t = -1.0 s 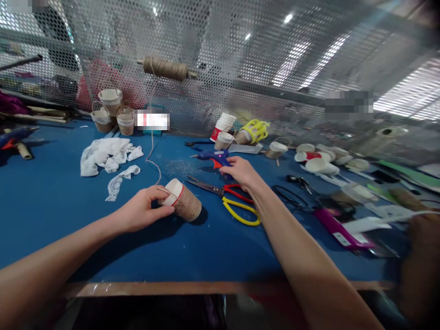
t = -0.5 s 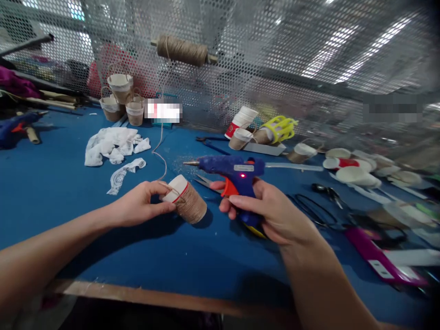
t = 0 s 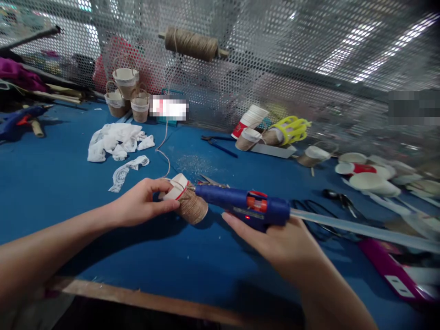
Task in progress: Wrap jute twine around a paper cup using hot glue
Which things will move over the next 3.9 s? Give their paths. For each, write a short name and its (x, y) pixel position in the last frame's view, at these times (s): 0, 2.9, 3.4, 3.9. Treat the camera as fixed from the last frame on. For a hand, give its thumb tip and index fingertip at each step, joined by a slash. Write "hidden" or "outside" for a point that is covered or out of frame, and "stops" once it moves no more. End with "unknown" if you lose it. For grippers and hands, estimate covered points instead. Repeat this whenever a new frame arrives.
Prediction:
blue hot glue gun: (250, 206) (250, 193) (251, 198) hidden
left hand: (181, 203)/(184, 204) (176, 206)/(180, 210) stops
right hand: (225, 212)/(221, 207) (230, 199)/(226, 200) (227, 204)/(226, 204) unknown

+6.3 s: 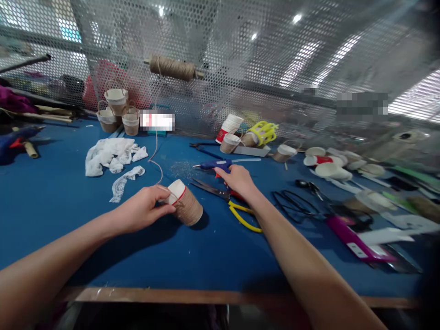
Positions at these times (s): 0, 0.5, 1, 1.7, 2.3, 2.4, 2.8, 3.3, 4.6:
twine-wrapped paper cup: (185, 204) (182, 206) (187, 211) (194, 219) (195, 219) (194, 217) (194, 211) (190, 211) (185, 214)
jute twine strand: (157, 165) (156, 167) (172, 163) (179, 173) (182, 169) (183, 168) (183, 161) (184, 159) (171, 166)
left hand: (175, 206)/(170, 215) (174, 207)/(174, 209) (180, 209)/(180, 212) (183, 219)/(182, 223) (182, 220)/(184, 225) (182, 219)/(183, 224) (182, 214)/(183, 208) (182, 214)/(181, 210) (186, 215)/(187, 213)
right hand: (215, 168)/(224, 177) (174, 189)/(179, 189) (191, 174)/(193, 181) (197, 185)/(198, 190) (196, 189)/(199, 196) (196, 188)/(198, 196) (194, 184)/(195, 193) (196, 185)/(197, 193) (189, 195)/(189, 199)

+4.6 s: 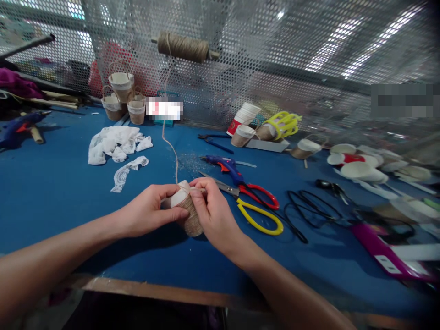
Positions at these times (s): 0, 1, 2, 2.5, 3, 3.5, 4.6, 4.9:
twine-wrapped paper cup: (188, 210) (186, 205) (193, 200) (189, 196) stops
blue hot glue gun: (228, 166) (228, 166) (225, 165) (245, 173) (247, 200) (238, 208) (248, 203) (246, 204)
jute twine strand: (175, 157) (177, 159) (164, 162) (161, 161) stops
left hand: (189, 210)/(190, 208) (185, 203)/(178, 209) (185, 204)/(177, 206) (182, 196)/(176, 201) (182, 194)/(180, 198) (183, 194)/(187, 192) (184, 195)/(190, 189) (183, 196)/(190, 190)
right hand: (194, 190)/(193, 194) (191, 193)/(192, 197) (222, 167)/(224, 164) (225, 185)/(224, 186) (240, 211)/(224, 217) (228, 210)/(222, 216) (247, 217)/(229, 218) (236, 213)/(228, 218)

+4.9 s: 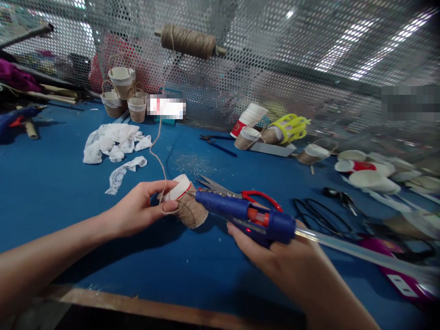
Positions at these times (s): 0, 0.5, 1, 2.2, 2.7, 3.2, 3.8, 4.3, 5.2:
blue hot glue gun: (250, 217) (252, 211) (253, 203) (247, 219) (251, 217) (255, 216) (249, 221) (252, 209) (241, 220)
left hand: (181, 203)/(189, 195) (181, 204)/(189, 195) (178, 204)/(188, 189) (179, 205)/(192, 188) (178, 205)/(188, 186) stops
right hand: (239, 226)/(229, 229) (261, 225)/(229, 221) (238, 211)/(233, 229) (237, 229)/(224, 233) unknown

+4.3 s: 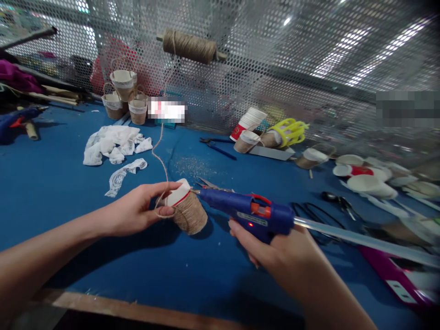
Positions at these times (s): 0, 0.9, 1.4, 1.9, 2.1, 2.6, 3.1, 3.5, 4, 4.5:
twine-wrapped paper cup: (187, 207) (185, 207) (186, 207) (185, 206) (185, 206) (183, 206) (186, 210) (191, 219) (195, 227) (195, 223)
blue hot glue gun: (252, 213) (241, 225) (254, 200) (236, 167) (228, 169) (234, 178) stops
jute twine strand: (160, 160) (160, 161) (160, 160) (158, 158) (158, 159) (159, 160) (174, 153) (179, 161) (196, 160) (196, 158)
left hand: (178, 209)/(187, 187) (178, 209)/(188, 188) (177, 207)/(186, 187) (176, 206)/(185, 189) (175, 206)/(186, 188) (177, 207)/(187, 191) (176, 208)/(183, 204) (179, 215)/(188, 209) (182, 225)/(193, 216) (187, 232)/(186, 222)
right hand: (249, 231)/(221, 229) (255, 240)/(219, 233) (232, 209)/(238, 227) (227, 170)/(227, 175) (225, 168)/(226, 167) (181, 201)/(178, 203) (194, 184)/(194, 189) (199, 186)/(201, 192) (205, 192)/(205, 202) (205, 190)/(205, 199)

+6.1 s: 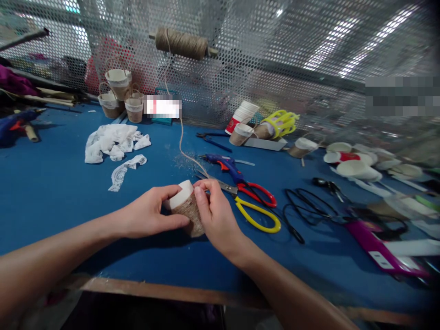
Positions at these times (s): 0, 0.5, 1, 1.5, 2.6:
twine-wrapped paper cup: (188, 210) (186, 203) (186, 190) (193, 192) (191, 194)
blue hot glue gun: (228, 165) (228, 165) (228, 165) (228, 165) (248, 204)
jute twine strand: (188, 156) (180, 158) (168, 173) (158, 158) (157, 163)
left hand: (190, 217)/(190, 209) (185, 206)/(180, 211) (185, 199)/(180, 207) (184, 197)/(182, 203) (182, 196)/(182, 200)
right hand: (198, 188)/(196, 191) (195, 191)/(196, 197) (179, 216)/(179, 219) (231, 164)/(233, 163) (236, 215)/(222, 221)

